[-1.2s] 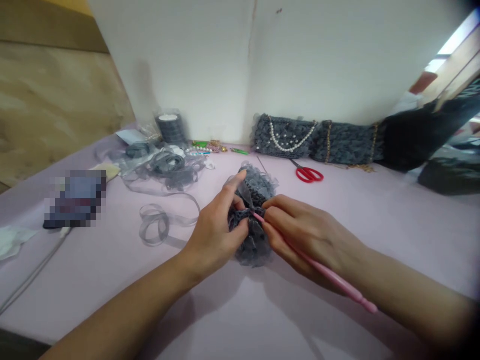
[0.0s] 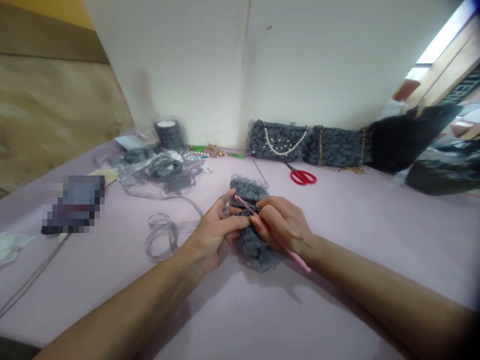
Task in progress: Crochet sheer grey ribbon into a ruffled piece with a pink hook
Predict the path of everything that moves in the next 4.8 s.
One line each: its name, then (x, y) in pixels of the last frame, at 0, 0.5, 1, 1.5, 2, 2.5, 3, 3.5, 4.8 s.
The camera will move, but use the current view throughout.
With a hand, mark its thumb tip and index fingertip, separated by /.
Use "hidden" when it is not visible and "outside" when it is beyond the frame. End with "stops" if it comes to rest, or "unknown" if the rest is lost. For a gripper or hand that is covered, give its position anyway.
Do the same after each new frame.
pink crochet hook: (273, 233) (299, 228) (289, 219) (276, 230) (295, 231) (305, 233) (300, 238) (304, 223) (294, 217)
grey ruffled crochet piece: (253, 224) (247, 230) (253, 242) (256, 240) (248, 249) (248, 260) (251, 265) (251, 266) (258, 242)
sheer grey ribbon strand: (163, 234) (160, 225) (161, 228) (167, 235) (166, 232) (165, 224) stops
left hand: (252, 220)/(237, 191) (239, 222)/(232, 186) (249, 221)/(247, 189) (255, 216)/(249, 191) (253, 219)/(242, 187) (245, 232)/(253, 203) (243, 232)/(253, 202) (242, 239)/(256, 215) (244, 213)/(247, 184)
right hand: (254, 217)/(263, 228) (267, 221)/(271, 231) (258, 207)/(276, 224) (254, 214)/(268, 227) (262, 223)/(275, 234) (267, 229)/(275, 241) (263, 229)/(268, 241) (267, 225)/(264, 237) (266, 206)/(279, 223)

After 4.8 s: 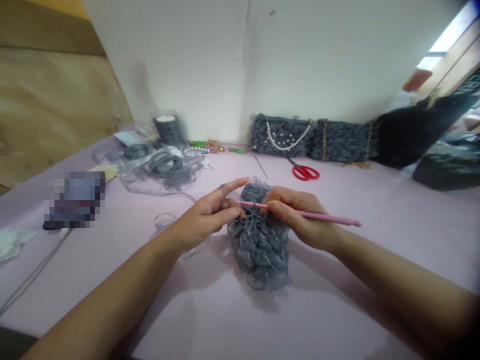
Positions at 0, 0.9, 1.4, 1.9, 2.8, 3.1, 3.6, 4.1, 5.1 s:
pink crochet hook: (295, 212) (312, 218) (275, 245) (299, 227) (287, 235) (275, 236) (293, 230) (281, 227) (308, 220)
grey ruffled crochet piece: (258, 238) (253, 230) (249, 220) (248, 234) (256, 238) (259, 235) (258, 236) (262, 237) (253, 255)
sheer grey ribbon strand: (164, 222) (167, 229) (172, 235) (196, 260) (178, 229) (179, 237) (185, 233) (189, 233) (191, 200)
left hand: (243, 208)/(247, 179) (249, 223)/(245, 182) (248, 214)/(237, 180) (244, 218)/(241, 190) (248, 207)/(242, 178) (250, 213)/(235, 176) (258, 215)/(233, 174) (258, 211)/(245, 185) (246, 226)/(251, 196)
right hand: (267, 201)/(279, 219) (271, 212)/(274, 228) (250, 217)/(260, 229) (264, 219)/(268, 230) (255, 215)/(276, 229) (253, 214)/(270, 228) (263, 217)/(279, 231) (257, 211)/(269, 222) (270, 218)/(286, 230)

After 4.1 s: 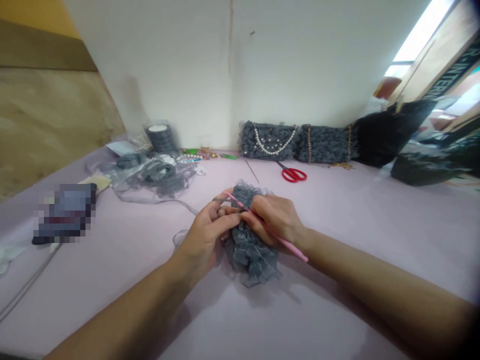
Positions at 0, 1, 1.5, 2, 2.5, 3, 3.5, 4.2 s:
pink crochet hook: (267, 227) (289, 219) (275, 229) (280, 212) (283, 205) (286, 207) (298, 223) (287, 223)
grey ruffled crochet piece: (251, 238) (242, 255) (256, 260) (249, 228) (244, 228) (243, 230) (236, 221) (237, 236)
sheer grey ribbon strand: (181, 238) (183, 206) (179, 241) (176, 241) (177, 205) (177, 204) (171, 245) (180, 271)
left hand: (245, 213)/(234, 189) (235, 228)/(240, 200) (257, 231)/(253, 204) (241, 214)/(238, 193) (238, 213)/(233, 182) (241, 222)/(231, 183) (238, 218)/(227, 179) (231, 218)/(234, 195)
right hand: (244, 213)/(257, 223) (255, 219)/(271, 229) (243, 219)/(245, 227) (246, 199)/(262, 219) (256, 193)/(262, 211) (259, 204)/(262, 221) (254, 215)/(255, 226) (254, 216)/(247, 223)

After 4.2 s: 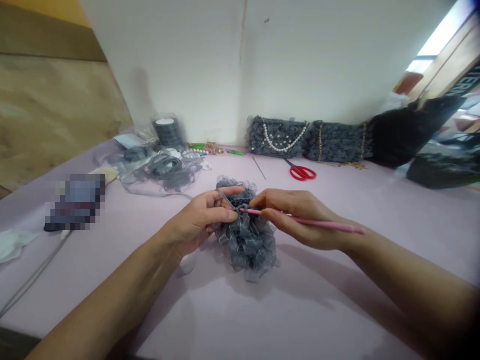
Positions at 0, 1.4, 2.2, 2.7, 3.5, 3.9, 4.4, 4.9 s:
pink crochet hook: (301, 221) (290, 228) (290, 219) (293, 211) (248, 159) (246, 157) (235, 156) (221, 159)
grey ruffled crochet piece: (246, 232) (242, 240) (255, 253) (262, 254) (251, 238) (268, 250) (262, 240) (262, 217)
sheer grey ribbon strand: (187, 264) (192, 267) (193, 271) (213, 264) hidden hidden (198, 180) (186, 180)
left hand: (240, 214)/(243, 191) (248, 213)/(248, 190) (257, 225)/(260, 213) (260, 217)/(257, 225) (254, 198)/(241, 204) (255, 195)/(238, 205) (240, 185)/(232, 198) (221, 182)/(224, 187)
right hand: (265, 212)/(258, 220) (261, 218)/(269, 228) (258, 208)/(263, 222) (257, 215)/(277, 219) (270, 218)/(253, 204) (278, 216)/(275, 207) (271, 214)/(274, 216) (282, 193)/(283, 200)

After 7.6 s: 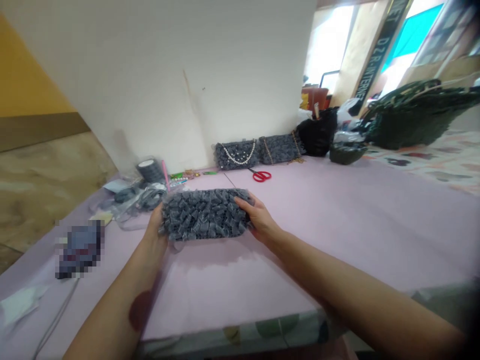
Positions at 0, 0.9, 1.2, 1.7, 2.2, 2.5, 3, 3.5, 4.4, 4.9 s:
pink crochet hook: hidden (161, 183) (173, 190) (182, 177) (219, 181) (227, 196) (220, 199) (220, 205) (218, 199) (222, 201)
grey ruffled crochet piece: (205, 214) (204, 217) (213, 217) (210, 213) (171, 193) (184, 203) (182, 193) (188, 202) (190, 223) (192, 224)
sheer grey ribbon strand: hidden hidden (143, 224) (178, 237) (143, 213) (158, 226) (157, 213) (159, 218) (165, 257) (169, 264)
right hand: (235, 198)/(234, 193) (237, 202)/(234, 197) (241, 202)/(236, 202) (249, 189)/(245, 183) (214, 197)/(212, 181) (211, 198)/(215, 203) (203, 201)/(210, 203) (206, 204)/(212, 214) (207, 198)/(216, 208) (210, 199)/(217, 210)

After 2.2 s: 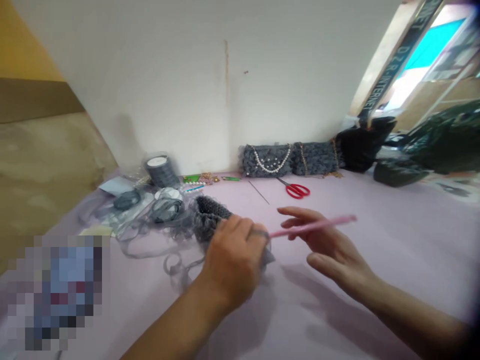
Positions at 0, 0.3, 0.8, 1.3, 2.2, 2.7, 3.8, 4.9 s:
pink crochet hook: (311, 226) (323, 253) (309, 255) (290, 251) (287, 242) (287, 242) (290, 240) (305, 244)
grey ruffled crochet piece: (217, 230) (225, 236) (235, 231) (238, 242) (246, 279) (243, 275) (236, 271) (265, 287)
sheer grey ribbon strand: (177, 268) (191, 276) (201, 268) (201, 272) outside outside (218, 359) outside
left hand: (258, 238)/(261, 244) (267, 254)/(271, 259) (266, 249)/(269, 259) (267, 254)/(267, 243) (267, 256)/(251, 218) (266, 257)/(245, 220) (253, 251)/(245, 224) (271, 250)/(259, 223)
right hand: (303, 253)/(288, 218) (289, 249)/(295, 257) (281, 256)/(291, 260) (267, 247)/(276, 265) (270, 239)/(280, 254) (268, 236)/(277, 253) (271, 236)/(270, 252) (282, 246)/(283, 255)

